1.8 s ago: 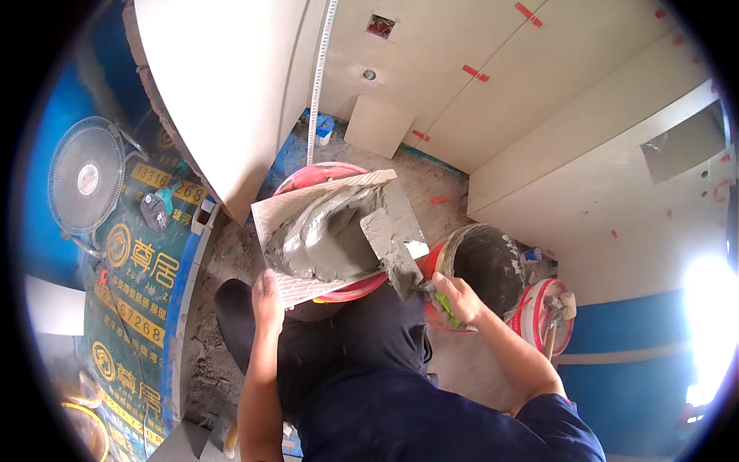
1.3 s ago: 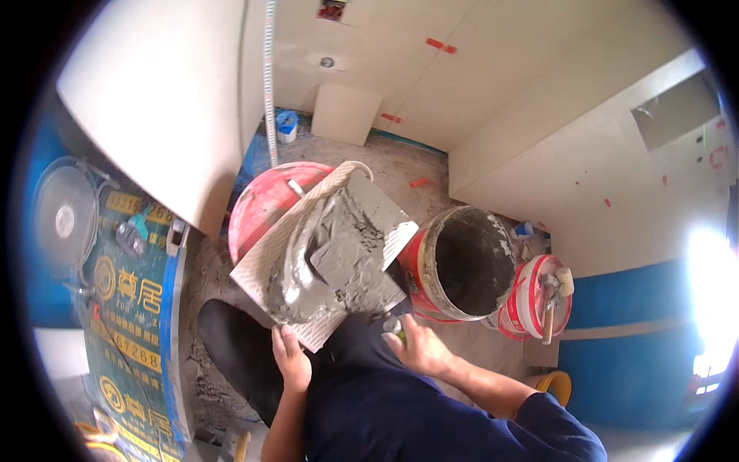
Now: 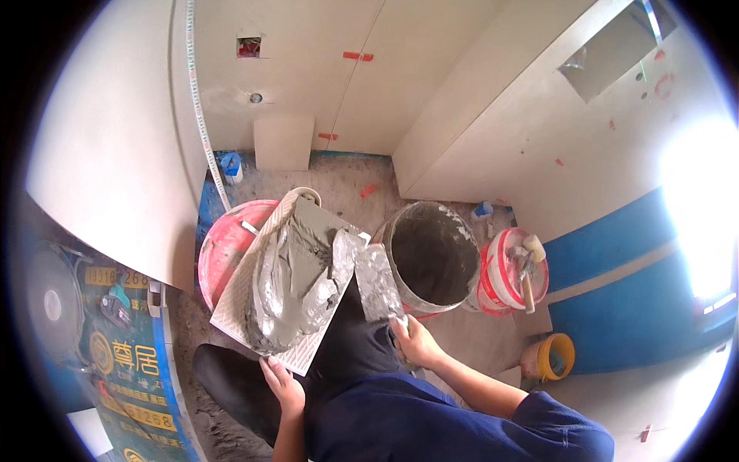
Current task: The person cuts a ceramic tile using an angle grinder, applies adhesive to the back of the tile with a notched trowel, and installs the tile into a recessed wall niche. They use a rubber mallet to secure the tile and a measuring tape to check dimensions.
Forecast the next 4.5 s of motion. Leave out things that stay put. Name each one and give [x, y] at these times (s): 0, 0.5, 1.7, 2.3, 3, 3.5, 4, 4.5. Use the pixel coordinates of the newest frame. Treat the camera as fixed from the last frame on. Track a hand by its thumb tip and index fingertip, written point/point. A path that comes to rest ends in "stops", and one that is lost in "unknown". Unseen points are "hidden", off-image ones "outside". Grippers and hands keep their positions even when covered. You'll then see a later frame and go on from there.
rectangular ceramic tile: [292, 283] [282, 285] [281, 294] [280, 296] [284, 296] [276, 302] stops
flat trowel with green handle: [383, 300] [385, 239] [364, 328] [394, 320] [387, 344] [300, 366] [291, 346] [298, 302]
left hand: [270, 359]/[266, 350] [273, 357]/[270, 348] [276, 355]/[282, 346] [277, 356]/[284, 354] [282, 352]/[288, 349] [211, 401]/[223, 391] [197, 409]/[208, 397] [200, 376]/[213, 369]
right hand: [391, 322]/[399, 331] [397, 250]/[408, 262] [391, 309]/[414, 338] [425, 320]/[422, 309] [409, 333]/[409, 321] [326, 377]/[352, 367] [324, 377]/[337, 362] [345, 341]/[346, 322]

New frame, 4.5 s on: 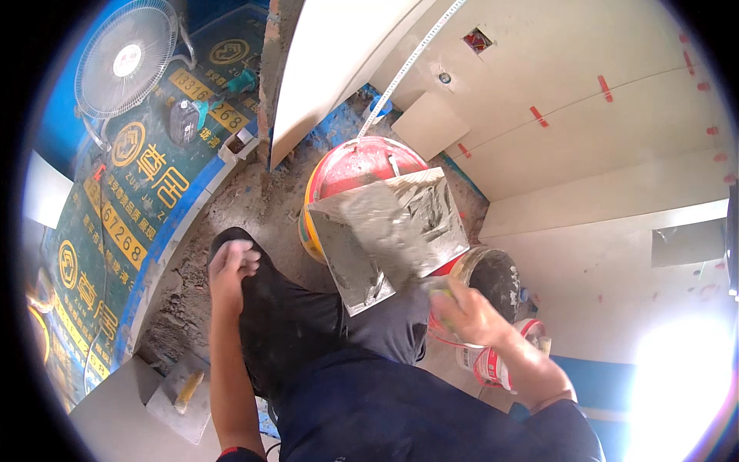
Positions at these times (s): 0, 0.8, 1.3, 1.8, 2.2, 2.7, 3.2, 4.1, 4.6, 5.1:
flat trowel with green handle: [410, 252] [449, 233] [427, 244] [472, 243] [419, 305] [434, 304] [390, 326] [323, 315] [448, 209] [414, 206]
left hand: [233, 243]/[249, 247] [307, 193]/[311, 211] [304, 194]/[309, 213] [305, 194]/[311, 209] [302, 194]/[308, 210] [303, 195]/[307, 206] [304, 193]/[308, 210] [201, 208]/[218, 222] [299, 202]/[313, 219] [301, 192]/[314, 209]
right hand: [431, 310]/[433, 296] [471, 258]/[484, 254] [443, 267]/[462, 267] [481, 265]/[486, 272] [446, 324]/[452, 322] [469, 311]/[464, 337] [412, 362]/[427, 349] [349, 330]/[363, 336] [471, 230]/[474, 249] [443, 226]/[452, 236]

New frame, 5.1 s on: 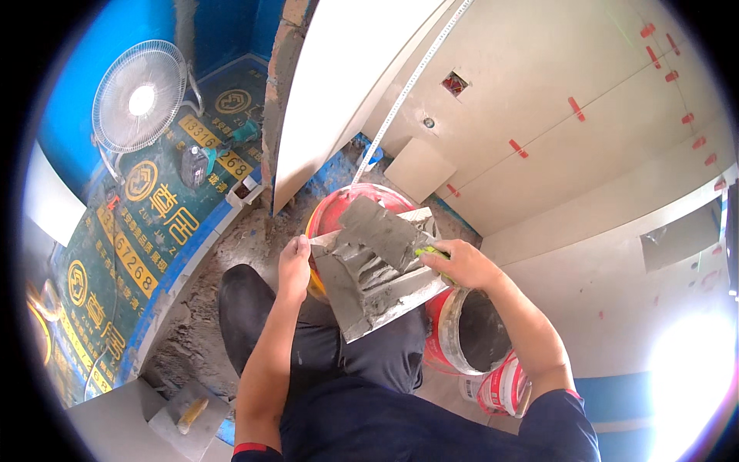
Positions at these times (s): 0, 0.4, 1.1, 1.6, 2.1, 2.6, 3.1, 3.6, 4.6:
rectangular ceramic tile: [383, 269] [380, 273] [384, 272] [382, 276] [384, 271] [386, 269] [392, 268] [399, 270] [399, 270]
flat trowel with green handle: [400, 243] [419, 227] [418, 249] [418, 220] [412, 282] [448, 262] [461, 261] [456, 261] [418, 255]
left hand: [301, 234]/[312, 249] [306, 238]/[311, 250] [300, 241]/[314, 242] [295, 240]/[318, 244] [290, 235]/[316, 247] [280, 235]/[309, 243] stops
right hand: [426, 258]/[437, 267] [435, 246]/[443, 243] [455, 261]/[448, 269] [433, 241]/[439, 230] [434, 313]/[441, 302] [461, 293]/[472, 279] [474, 286]/[485, 277] [472, 276]/[470, 281] [454, 259]/[441, 276]

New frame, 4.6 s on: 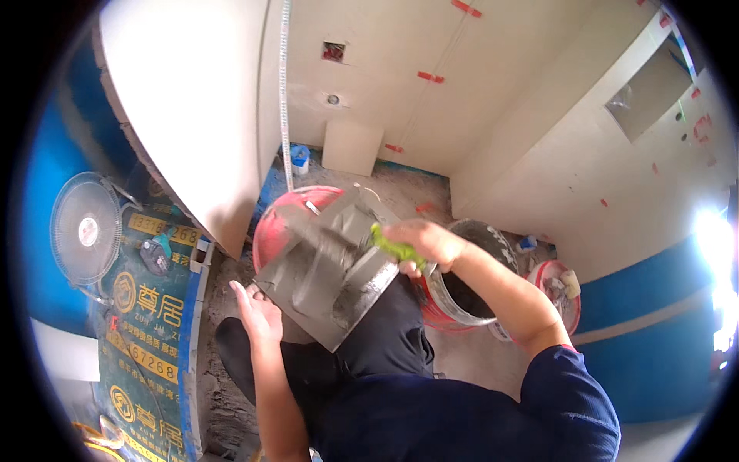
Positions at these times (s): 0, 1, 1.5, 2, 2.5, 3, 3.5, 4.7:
flat trowel with green handle: [349, 243] [415, 244] [408, 285] [404, 264] [342, 293] [365, 310] [415, 294] [365, 318]
left hand: [229, 285]/[262, 276] [225, 287]/[258, 276] [223, 289]/[257, 278] [225, 290]/[259, 278] [227, 288]/[261, 276] [228, 289]/[264, 275] [231, 287]/[266, 274] [233, 237]/[260, 241]
right hand: [386, 229]/[385, 251] [442, 236]/[445, 255] [438, 312]/[434, 295] [444, 257]/[440, 275] [370, 295]/[381, 299] [412, 313]/[410, 305] [457, 287]/[455, 298] [407, 331]/[406, 320]

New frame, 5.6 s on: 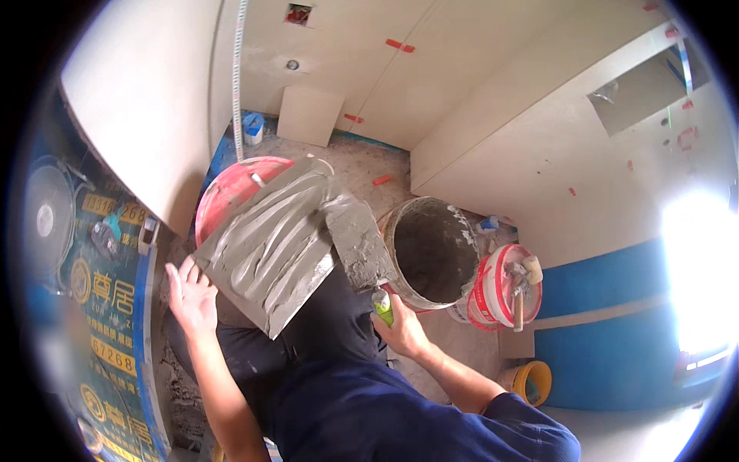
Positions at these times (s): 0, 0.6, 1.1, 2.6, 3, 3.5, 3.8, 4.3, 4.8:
flat trowel with green handle: [366, 263] [414, 259] [451, 306] hidden [462, 311] stops
right hand: [375, 317]/[386, 303] [401, 300]/[419, 294] [461, 319]/[464, 308] [654, 111]/[638, 65] unknown

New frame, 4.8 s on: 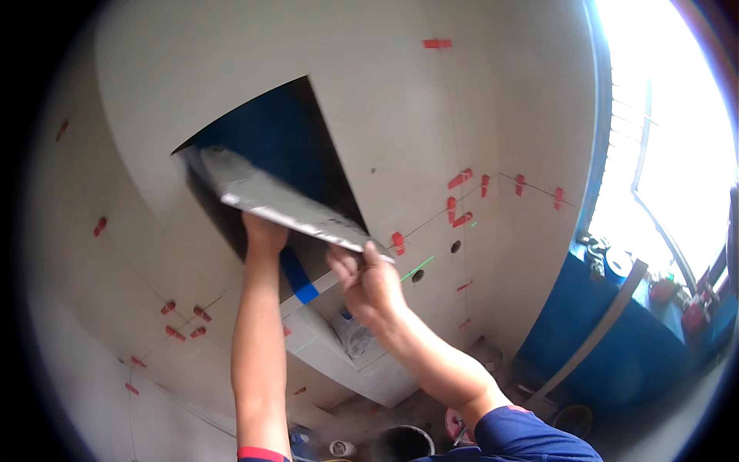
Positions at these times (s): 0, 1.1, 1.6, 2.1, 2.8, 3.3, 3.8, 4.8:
rectangular ceramic tile: [289, 208] [298, 177] [310, 163] [310, 142] [319, 152] [328, 172] stops
white rubber mallet: [475, 409] [475, 409] [475, 409] [475, 409] [475, 409] [475, 409] [475, 409] [492, 378]
left hand: [261, 192]/[269, 179] [264, 168]/[266, 159] [271, 143]/[286, 138] [284, 126]/[299, 131] [293, 116]/[304, 127] [361, 287]/[375, 261] outside [329, 268]/[327, 245]
right hand: [371, 244]/[348, 240] [336, 211]/[315, 202] [345, 212]/[320, 215] [348, 216]/[369, 200] [355, 213]/[375, 205] [467, 306]/[473, 306] outside [485, 408]/[485, 411]

